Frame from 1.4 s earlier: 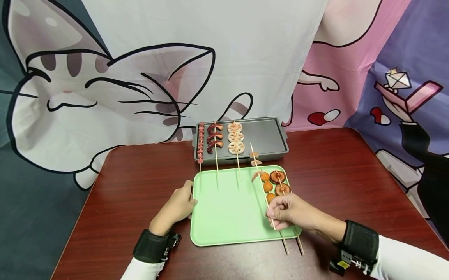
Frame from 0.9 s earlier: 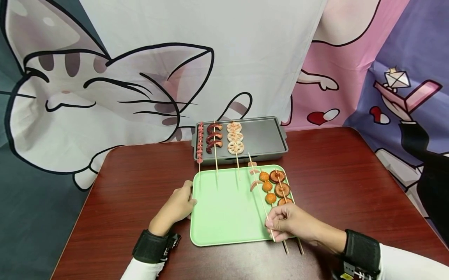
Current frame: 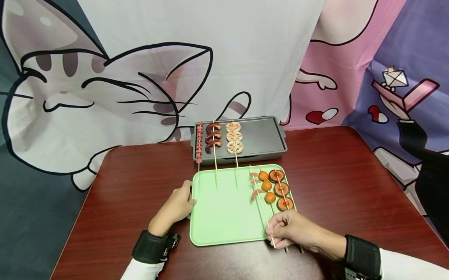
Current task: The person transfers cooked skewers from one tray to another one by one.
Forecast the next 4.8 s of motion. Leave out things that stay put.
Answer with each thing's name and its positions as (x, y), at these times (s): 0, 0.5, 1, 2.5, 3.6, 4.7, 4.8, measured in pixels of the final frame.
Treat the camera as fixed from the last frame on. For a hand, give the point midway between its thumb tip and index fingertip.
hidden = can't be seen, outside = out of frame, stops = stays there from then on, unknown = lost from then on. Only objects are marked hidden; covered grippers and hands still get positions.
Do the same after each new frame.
right hand: (261, 235) (261, 236) (264, 241) (264, 199) (285, 180) (285, 195) (285, 195)

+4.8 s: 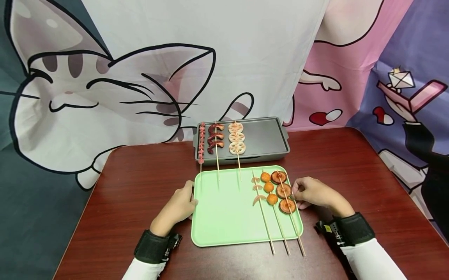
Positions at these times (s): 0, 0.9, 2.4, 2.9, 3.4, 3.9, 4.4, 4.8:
left hand: (193, 192) (188, 189) (215, 152) (222, 153) (233, 164) (235, 165) (237, 167) (238, 171)

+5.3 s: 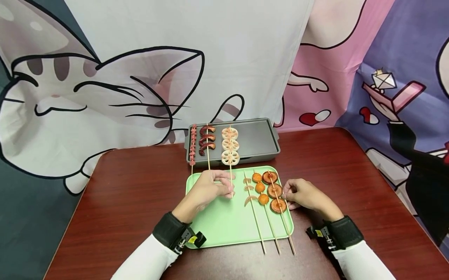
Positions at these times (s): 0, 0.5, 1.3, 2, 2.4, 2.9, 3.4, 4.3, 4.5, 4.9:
lotus root skewer: (230, 156) (232, 170) (232, 191) (232, 204) (234, 205) stops
left hand: (229, 184) (229, 200) (232, 228) (231, 239) (233, 239) (234, 240) (234, 242) (212, 198) (200, 185) (180, 162)

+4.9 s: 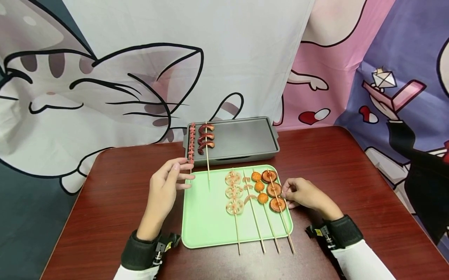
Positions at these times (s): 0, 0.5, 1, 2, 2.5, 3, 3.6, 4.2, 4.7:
octopus tentacle skewer: (207, 144) (207, 144) (207, 144) (207, 144) (207, 144) (207, 142) (208, 138) (212, 146) (215, 157)
left hand: (179, 161) (176, 149) (189, 151) (205, 162) (207, 167) (206, 164) (209, 162) (213, 173) (215, 188)

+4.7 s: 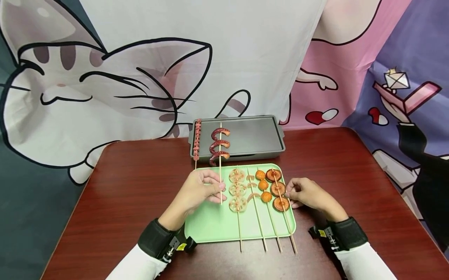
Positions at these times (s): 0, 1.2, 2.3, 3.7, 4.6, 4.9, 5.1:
octopus tentacle skewer: (220, 154) (222, 184) (219, 196) stops
left hand: (219, 185) (222, 220) (220, 226) (209, 212) (184, 172) (183, 166) (183, 164)

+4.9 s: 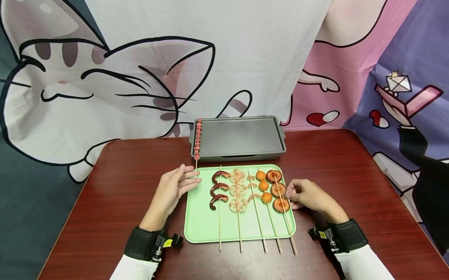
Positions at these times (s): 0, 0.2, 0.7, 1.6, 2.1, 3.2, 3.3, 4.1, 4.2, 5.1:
red meat cube skewer: (198, 145) (198, 145) (198, 146) (198, 146) (199, 145) (198, 153) (199, 154) (196, 166) (196, 168) (197, 187)
left hand: (184, 166) (184, 164) (191, 165) (193, 166) (195, 168) (198, 184) (198, 185) (196, 202) (196, 205) (193, 225)

